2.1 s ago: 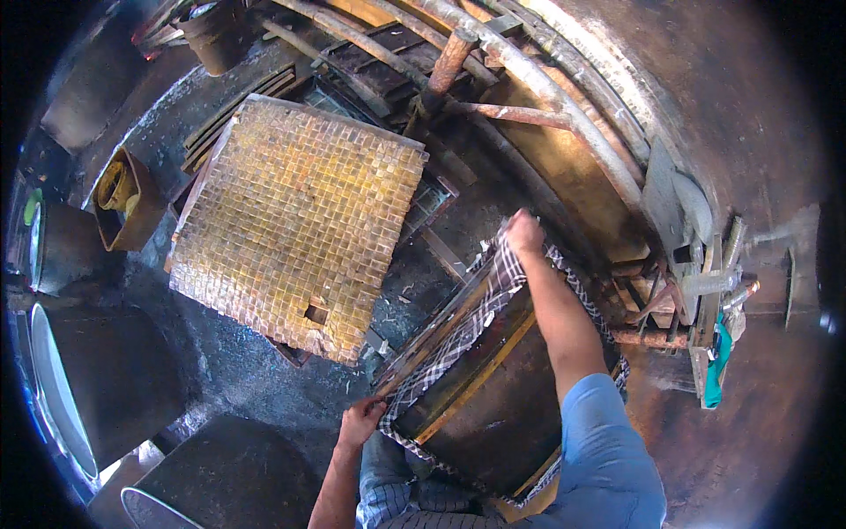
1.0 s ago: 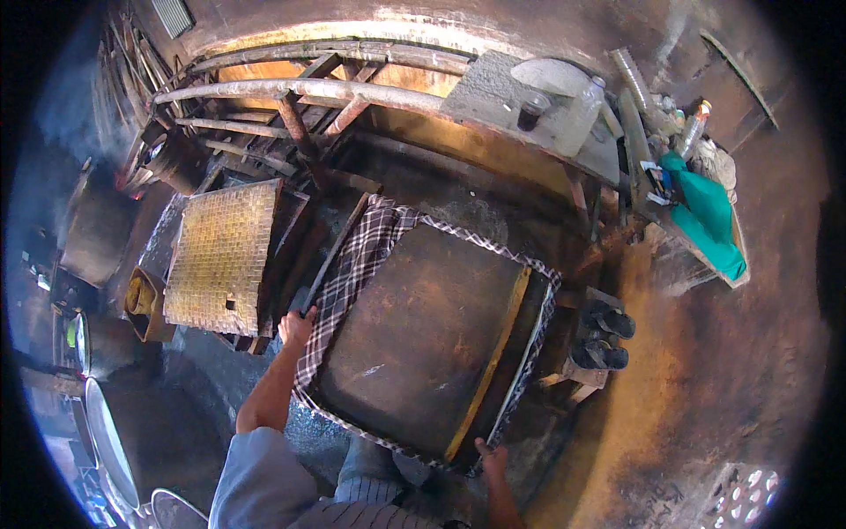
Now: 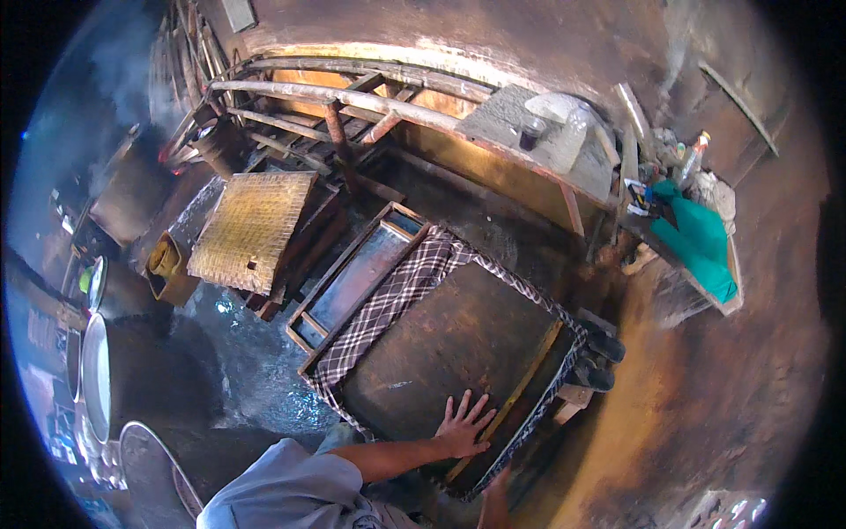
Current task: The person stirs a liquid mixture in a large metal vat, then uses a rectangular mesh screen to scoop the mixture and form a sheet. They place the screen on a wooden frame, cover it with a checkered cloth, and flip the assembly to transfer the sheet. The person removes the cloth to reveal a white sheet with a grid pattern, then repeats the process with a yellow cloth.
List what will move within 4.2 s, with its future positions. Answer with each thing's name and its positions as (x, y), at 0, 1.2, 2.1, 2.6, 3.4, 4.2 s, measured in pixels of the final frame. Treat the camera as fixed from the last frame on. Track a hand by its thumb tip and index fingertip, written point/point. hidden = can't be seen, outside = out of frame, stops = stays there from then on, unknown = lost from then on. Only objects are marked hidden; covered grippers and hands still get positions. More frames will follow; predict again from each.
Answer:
brown checkered cloth: (390, 302) (223, 318) (248, 418) (317, 179) stops
square wooden mold tray with grid: (370, 294) (378, 294) (377, 325) (380, 321) (389, 325) (385, 310)
left hand: (490, 444)/(493, 409) (315, 346)/(333, 345) (240, 380)/(244, 376) (274, 343)/(285, 350) (292, 334)/(289, 344) (271, 322)/(275, 320)
right hand: (512, 453)/(493, 443) (260, 363)/(261, 341) (378, 472)/(380, 465) (444, 306)/(456, 289) (484, 379)/(477, 386) (523, 371)/(530, 373)

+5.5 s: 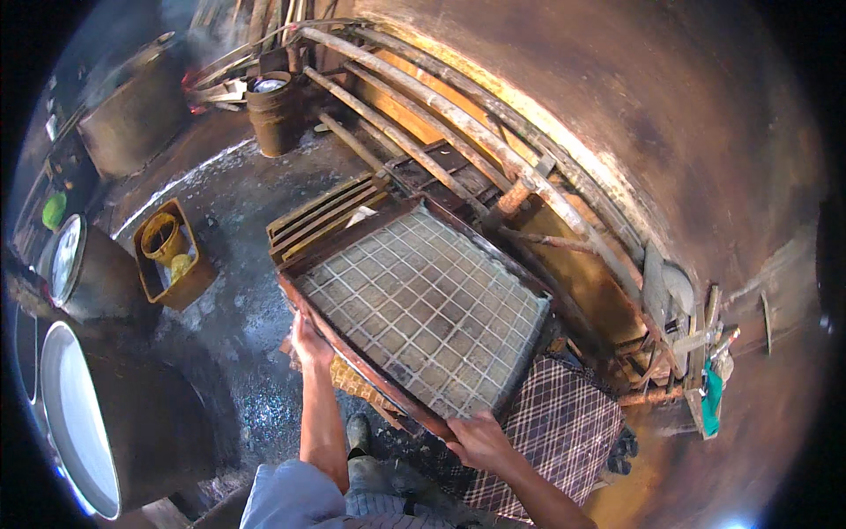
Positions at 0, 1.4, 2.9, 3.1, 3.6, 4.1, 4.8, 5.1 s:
brown checkered cloth: (555, 430) (555, 430) (537, 440) (546, 452) (541, 454) (543, 455) (549, 463) (550, 468)
square wooden mold tray with grid: (416, 311) (436, 312) (443, 323) stops
left hand: (301, 313)/(308, 297) (406, 418)/(388, 398) (455, 487)/(448, 485) (460, 489)/(449, 488) (445, 483)/(439, 480) (448, 486)/(443, 482) (462, 496)/(454, 491) (465, 503)/(461, 499)
right hand: (451, 446)/(450, 423) (543, 413)/(541, 404) (552, 332)/(550, 330) (555, 332)/(558, 328) (550, 342)/(548, 338) (567, 332)/(568, 330) (571, 334)/(574, 331) (592, 339)/(594, 333)

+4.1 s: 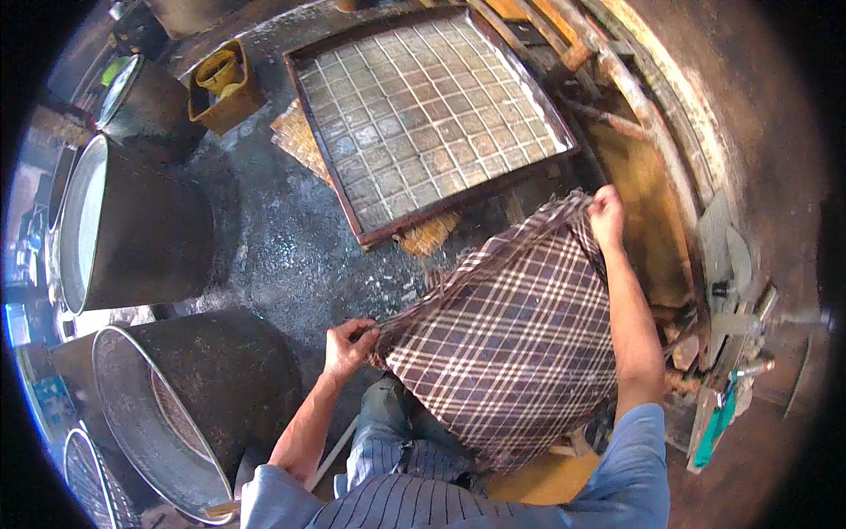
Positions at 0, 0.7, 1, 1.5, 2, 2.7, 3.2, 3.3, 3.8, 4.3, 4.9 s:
brown checkered cloth: (502, 337) (509, 360) (506, 366) (520, 366) (536, 380) (544, 412) (563, 424) (580, 428) (591, 449) (601, 472) (612, 478)
left hand: (372, 330)/(370, 324) (379, 349)/(376, 340) (379, 361)/(377, 352) (429, 430)/(433, 420) (446, 446)/(447, 433) (478, 486)/(479, 478) (508, 513)/(508, 505) (519, 518)/(519, 509) outside outside outside
right hand: (595, 202)/(597, 197) (602, 217)/(607, 213) (627, 232)/(631, 224) (630, 307)/(613, 293) (657, 319)/(647, 299) (651, 337)/(651, 338) (704, 371)/(696, 362) (714, 397)/(710, 387) (714, 415)/(712, 401) (714, 427)/(715, 414) (727, 439)/(727, 427)

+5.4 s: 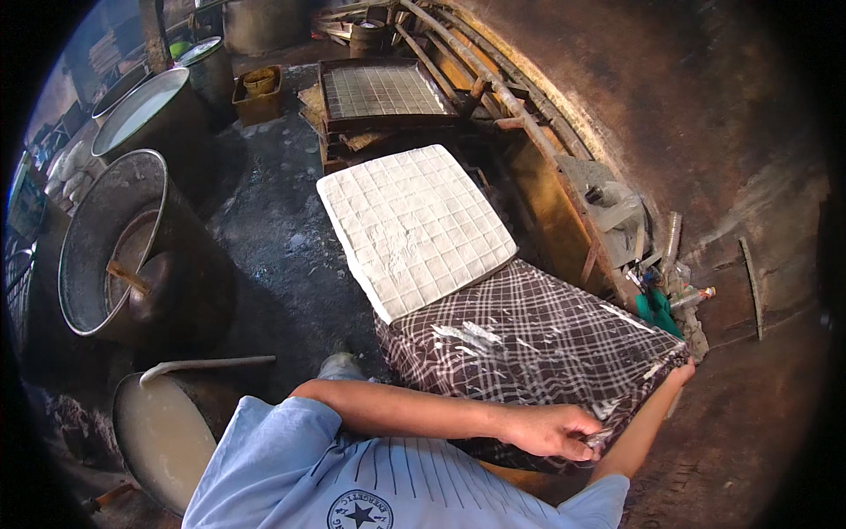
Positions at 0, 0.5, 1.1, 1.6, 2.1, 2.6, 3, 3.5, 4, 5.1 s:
brown checkered cloth: (529, 354) (497, 322) (499, 299) (481, 300) (501, 284) stops
white grid-patterned tofu slab: (416, 229) (416, 229) (416, 229) (416, 229) (407, 242) (408, 236) (403, 216) (392, 203) (386, 195) (386, 195)
left hand: (590, 454)/(585, 458) (446, 391)/(448, 383) (229, 319)/(234, 320) (260, 262)/(261, 264) (343, 272)/(352, 275) (372, 267)/(350, 277) (365, 250)/(357, 266) (363, 253)/(362, 265) (342, 260)/(348, 270) (282, 217)/(287, 220)
right hand: (691, 353)/(684, 345) (605, 284)/(616, 279) (438, 334)/(449, 329) (440, 352)/(443, 351) (400, 360)/(409, 357) (440, 327)/(444, 326) (418, 302)/(418, 302) (416, 306)/(413, 305) (406, 282)/(402, 284) (464, 310)/(461, 311)

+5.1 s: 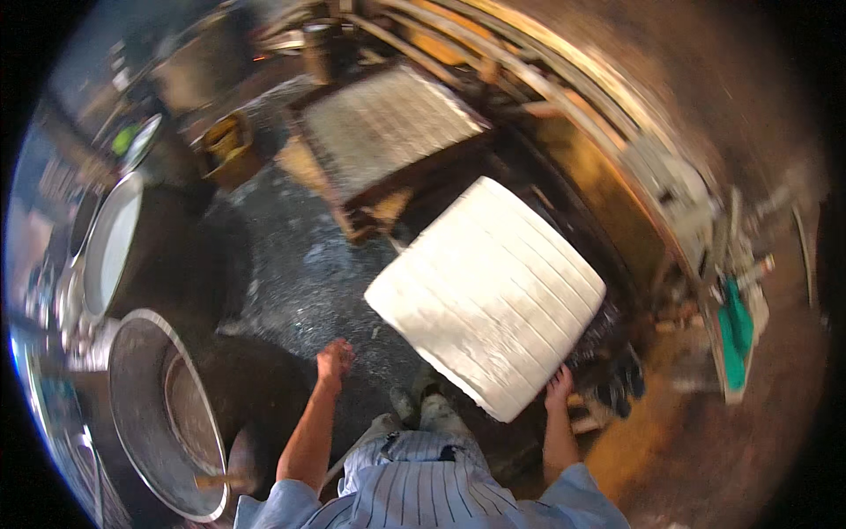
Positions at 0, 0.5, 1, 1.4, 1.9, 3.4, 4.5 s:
white grid-patterned tofu slab: (486, 295) (510, 284) (512, 280) (505, 284) (469, 237) (162, 107) (202, 47)
left hand: (340, 344)/(346, 341) (416, 237)/(407, 230) (444, 243)/(434, 240) (449, 252)/(440, 240) (423, 212)/(426, 214) (144, 139)/(145, 157) (190, 74)/(193, 85)
right hand: (565, 367)/(560, 363) (559, 365)/(549, 362) (558, 360)/(552, 357) (561, 361)/(558, 361) (612, 310)/(613, 313) (212, 57)/(215, 59) (236, 20)/(238, 22)

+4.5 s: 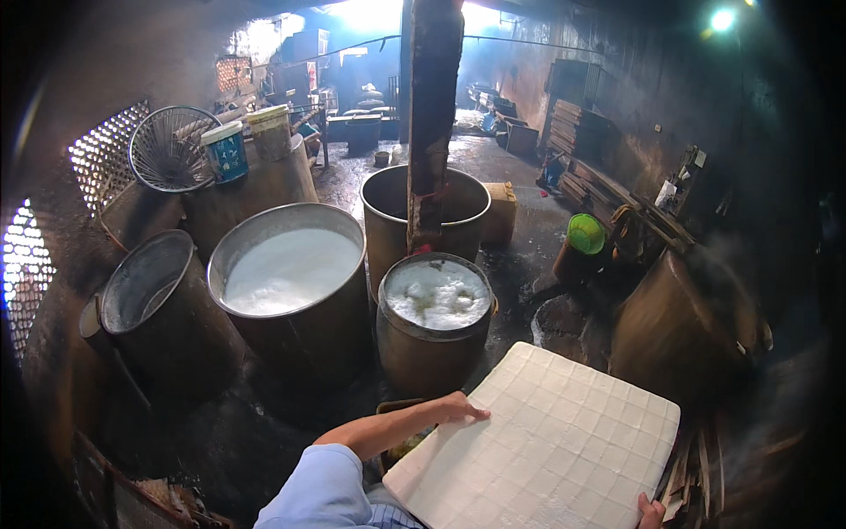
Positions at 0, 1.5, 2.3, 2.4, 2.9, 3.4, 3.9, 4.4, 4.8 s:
white grid-patterned tofu slab: (549, 443) (670, 323) (651, 279) (636, 266) (598, 213) (576, 174) (554, 150) (535, 133) (514, 122)
left hand: (489, 412)/(465, 419) (633, 316)/(611, 327) (620, 276)/(599, 289) (604, 263)/(586, 276) (564, 207)/(555, 215) (547, 167)/(541, 175) (533, 144)/(528, 151) (518, 130)/(514, 136) (501, 120)/(494, 127)
right hand: (644, 496)/(641, 500) (720, 321)/(717, 324) (692, 273)/(691, 276) (678, 259)/(676, 262) (635, 206)/(634, 209) (606, 168)/(605, 174) (579, 145)/(580, 149) (556, 127)/(557, 129) (531, 116)/(531, 118)

